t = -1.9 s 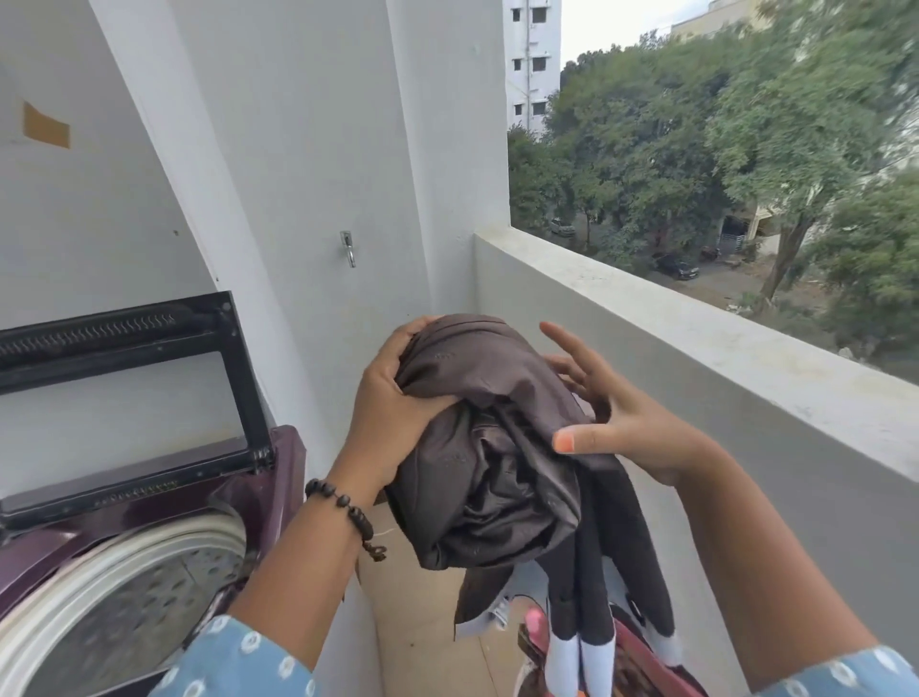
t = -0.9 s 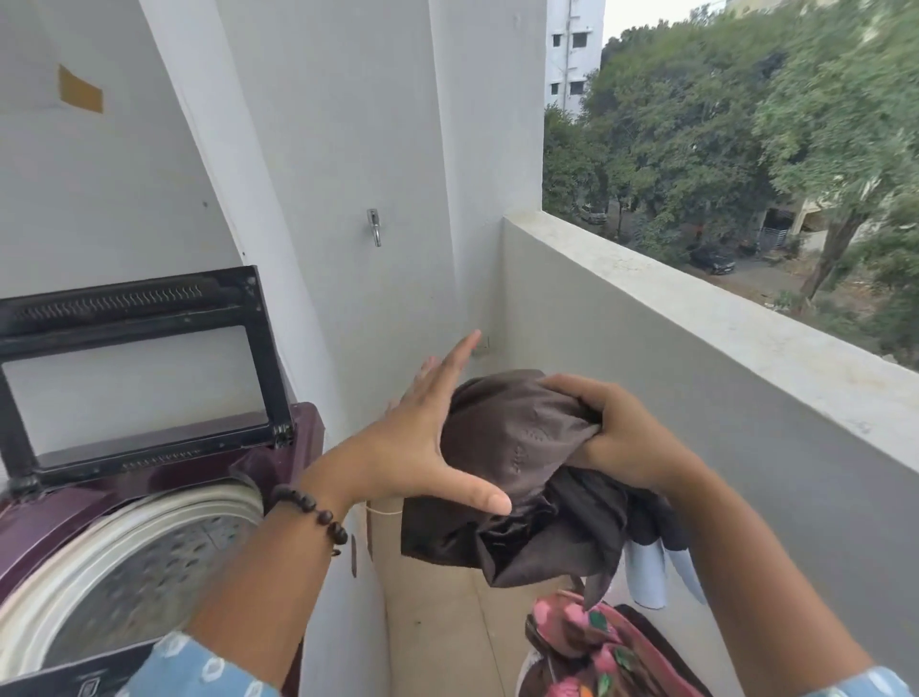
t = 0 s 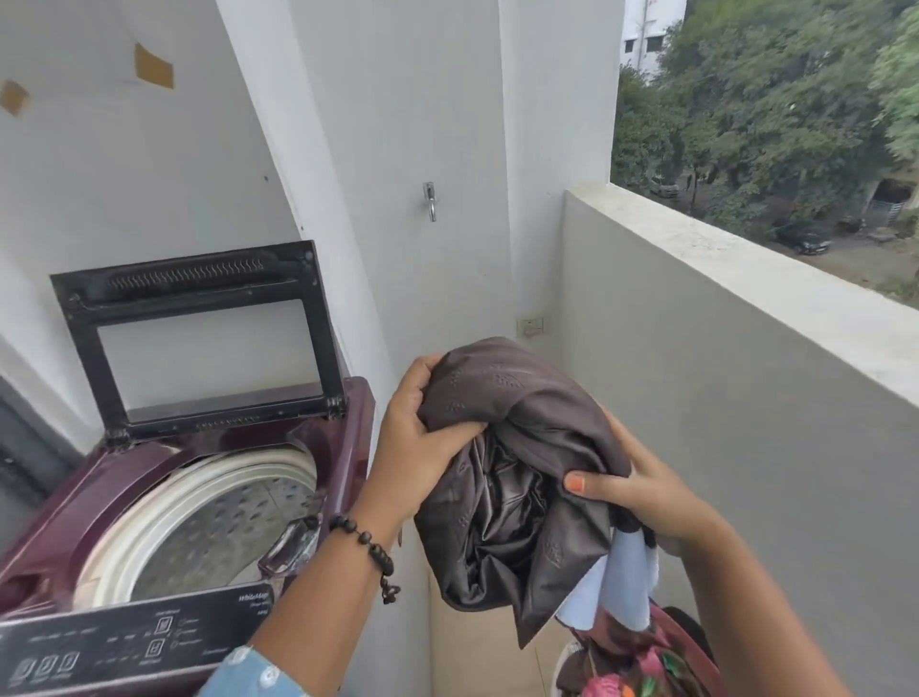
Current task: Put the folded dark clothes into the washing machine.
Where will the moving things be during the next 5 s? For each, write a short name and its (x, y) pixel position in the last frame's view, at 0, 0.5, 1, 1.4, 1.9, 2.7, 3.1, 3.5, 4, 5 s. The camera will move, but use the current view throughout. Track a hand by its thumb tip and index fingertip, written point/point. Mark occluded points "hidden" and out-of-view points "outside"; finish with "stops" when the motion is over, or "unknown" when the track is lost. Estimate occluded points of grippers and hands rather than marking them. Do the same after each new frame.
dark brown garment with white trim: (514, 481) (379, 467) (180, 437) (179, 464) (209, 510) (235, 589) (246, 553) (243, 553) (252, 553) (252, 553)
left hand: (492, 419)/(472, 365) (352, 417)/(326, 367) (156, 401)/(124, 357) (153, 461)/(135, 429) (177, 506)/(169, 484) (202, 547)/(198, 546) (206, 533)/(188, 538) (219, 536)/(197, 523) (233, 539)/(217, 506) (251, 490)/(227, 454)
right hand: (566, 487)/(556, 399) (413, 458)/(411, 404) (221, 428)/(227, 394) (197, 457)/(209, 419) (220, 497)/(229, 468) (253, 546)/(252, 545) (250, 501)/(275, 497) (250, 516)/(267, 492) (235, 537)/(241, 495) (245, 491)/(258, 449)

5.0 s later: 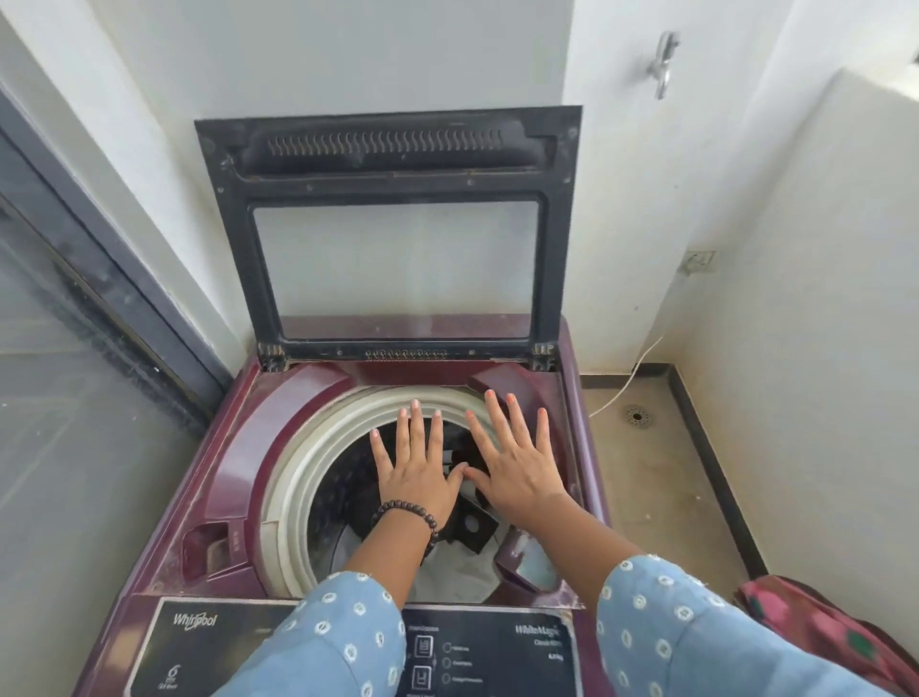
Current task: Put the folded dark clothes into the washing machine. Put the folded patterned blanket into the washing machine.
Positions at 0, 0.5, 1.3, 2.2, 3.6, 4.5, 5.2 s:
brown, pink and orange floral blanket: (818, 632) (818, 632) (818, 632) (818, 632) outside outside outside
left hand: (465, 457)/(432, 406) (575, 463)/(542, 405) (768, 553)/(751, 482) outside outside outside unknown
right hand: (463, 460)/(471, 406) (576, 467)/(592, 408) (794, 560)/(826, 513) outside outside outside outside

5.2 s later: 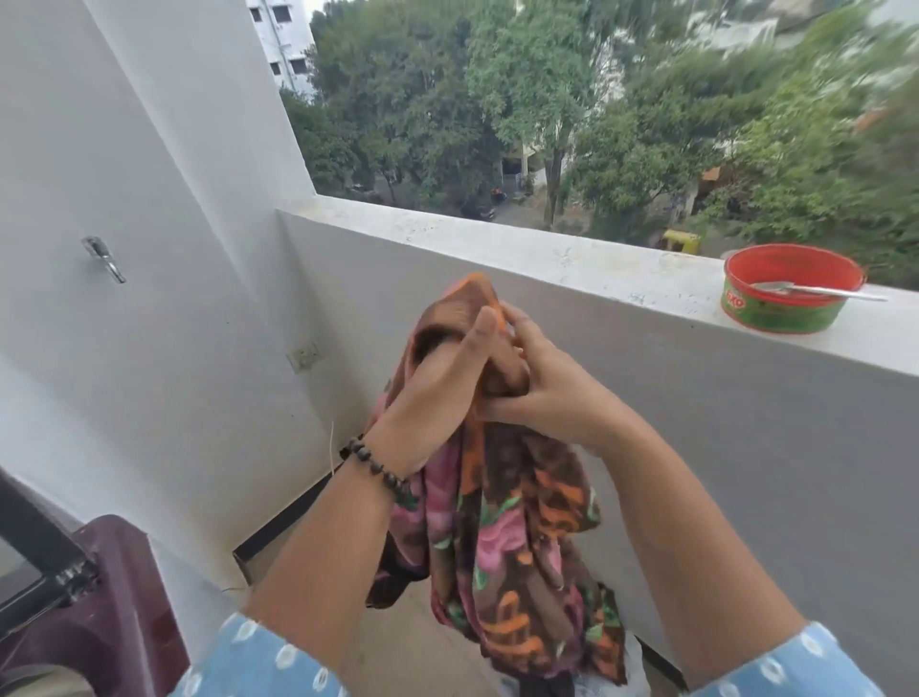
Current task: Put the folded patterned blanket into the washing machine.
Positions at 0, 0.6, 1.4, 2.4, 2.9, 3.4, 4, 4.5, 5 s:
brown, pink and orange floral blanket: (495, 510) (524, 519) (528, 519) (513, 506) (528, 477) (490, 502) (505, 459) (511, 471) (484, 501)
left hand: (503, 299)/(528, 357) (464, 404)/(460, 395) (442, 332)/(450, 341) (452, 309)/(485, 341) (370, 290)/(380, 298) (408, 237)/(431, 253) (379, 318)/(388, 249) (404, 281)/(426, 298) (416, 297)/(413, 311)
right hand: (461, 403)/(484, 312) (495, 336)/(488, 344) (492, 419)/(488, 288) (466, 405)/(453, 334) (585, 315)/(547, 326) (505, 340)/(464, 310) (572, 278)/(547, 275) (535, 329)/(517, 317) (482, 360)/(475, 348)

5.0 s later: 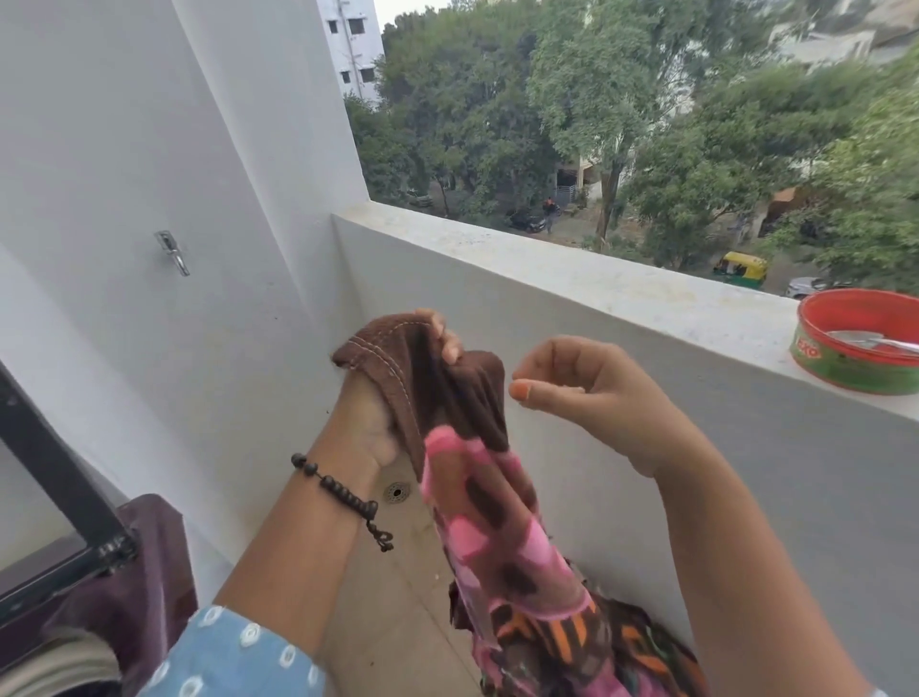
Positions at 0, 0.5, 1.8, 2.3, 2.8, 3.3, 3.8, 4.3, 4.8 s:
brown, pink and orange floral blanket: (503, 546) (469, 553) (472, 516) (487, 478) (511, 515) (446, 508) (517, 539) (437, 500) (426, 497)
left hand: (451, 325)/(446, 339) (274, 188)/(336, 292) (365, 293)/(382, 305) (327, 299)/(330, 303) (479, 367)/(481, 343) (272, 246)/(303, 279) (501, 417)/(491, 366) (296, 306)/(311, 313) (214, 250)/(226, 250)
right hand: (514, 396)/(508, 381) (516, 519)/(507, 509) (545, 414)/(535, 421) (586, 292)/(588, 323) (470, 342)/(478, 352) (500, 486)/(506, 493) (500, 385)/(497, 387) (474, 460)/(459, 422) (510, 495)/(528, 501)

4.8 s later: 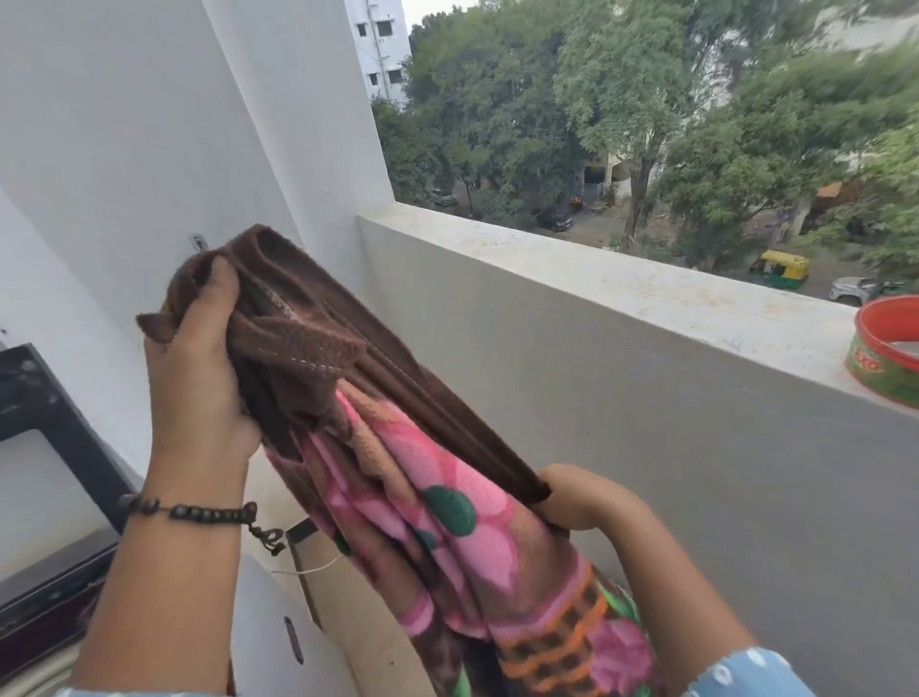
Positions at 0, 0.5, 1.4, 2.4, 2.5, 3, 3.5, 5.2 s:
brown, pink and orange floral blanket: (445, 510) (494, 515) (533, 553) (406, 547) (394, 552) (360, 528) (451, 493) (380, 470)
left hand: (234, 257)/(247, 256) (252, 344)/(268, 349) (497, 415)/(491, 392) (384, 425)/(383, 375) (388, 427)/(392, 370) (339, 378)/(356, 358) (304, 380)/(244, 299) (325, 426)/(301, 394)
right hand: (533, 507)/(552, 515) (662, 291)/(651, 272) (515, 362)/(493, 358) (420, 355)/(417, 359) (372, 372)/(363, 377) (303, 560)/(338, 469) (445, 444)/(456, 429) (363, 465)/(406, 411)

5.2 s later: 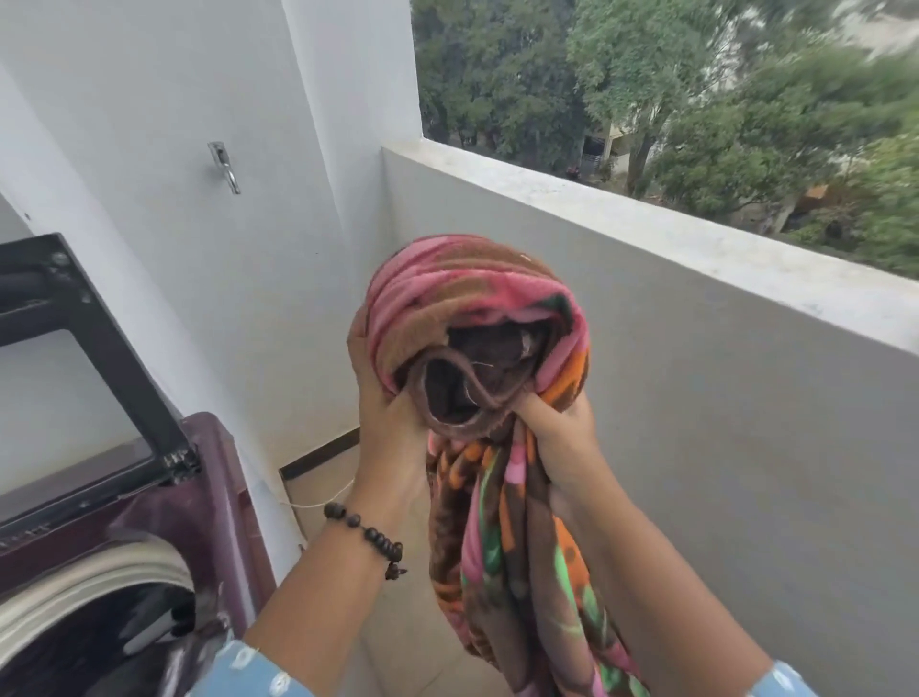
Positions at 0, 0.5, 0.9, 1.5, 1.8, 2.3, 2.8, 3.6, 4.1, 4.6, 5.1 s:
brown, pink and orange floral blanket: (488, 395) (520, 459) (501, 422) (488, 372) (506, 406) (506, 407) (482, 337) (526, 406) (493, 309) (537, 359) (526, 400)
left hand: (441, 344)/(399, 312) (513, 466)/(460, 261) (473, 371)/(445, 281) (455, 348)/(409, 304) (493, 433)/(421, 235) (486, 377)/(484, 278) (436, 303)/(389, 269) (528, 395)/(516, 271) (439, 260)/(390, 231) (488, 359)/(406, 248) (509, 356)/(480, 274)
right hand: (486, 386)/(506, 341) (478, 415)/(458, 332) (506, 436)/(519, 293) (508, 381)/(531, 322) (510, 382)/(502, 294) (529, 417)/(540, 268) (521, 376)/(510, 329) (526, 365)/(513, 295) (603, 380)/(615, 273) (578, 336)/(601, 259) (529, 359)/(519, 241)

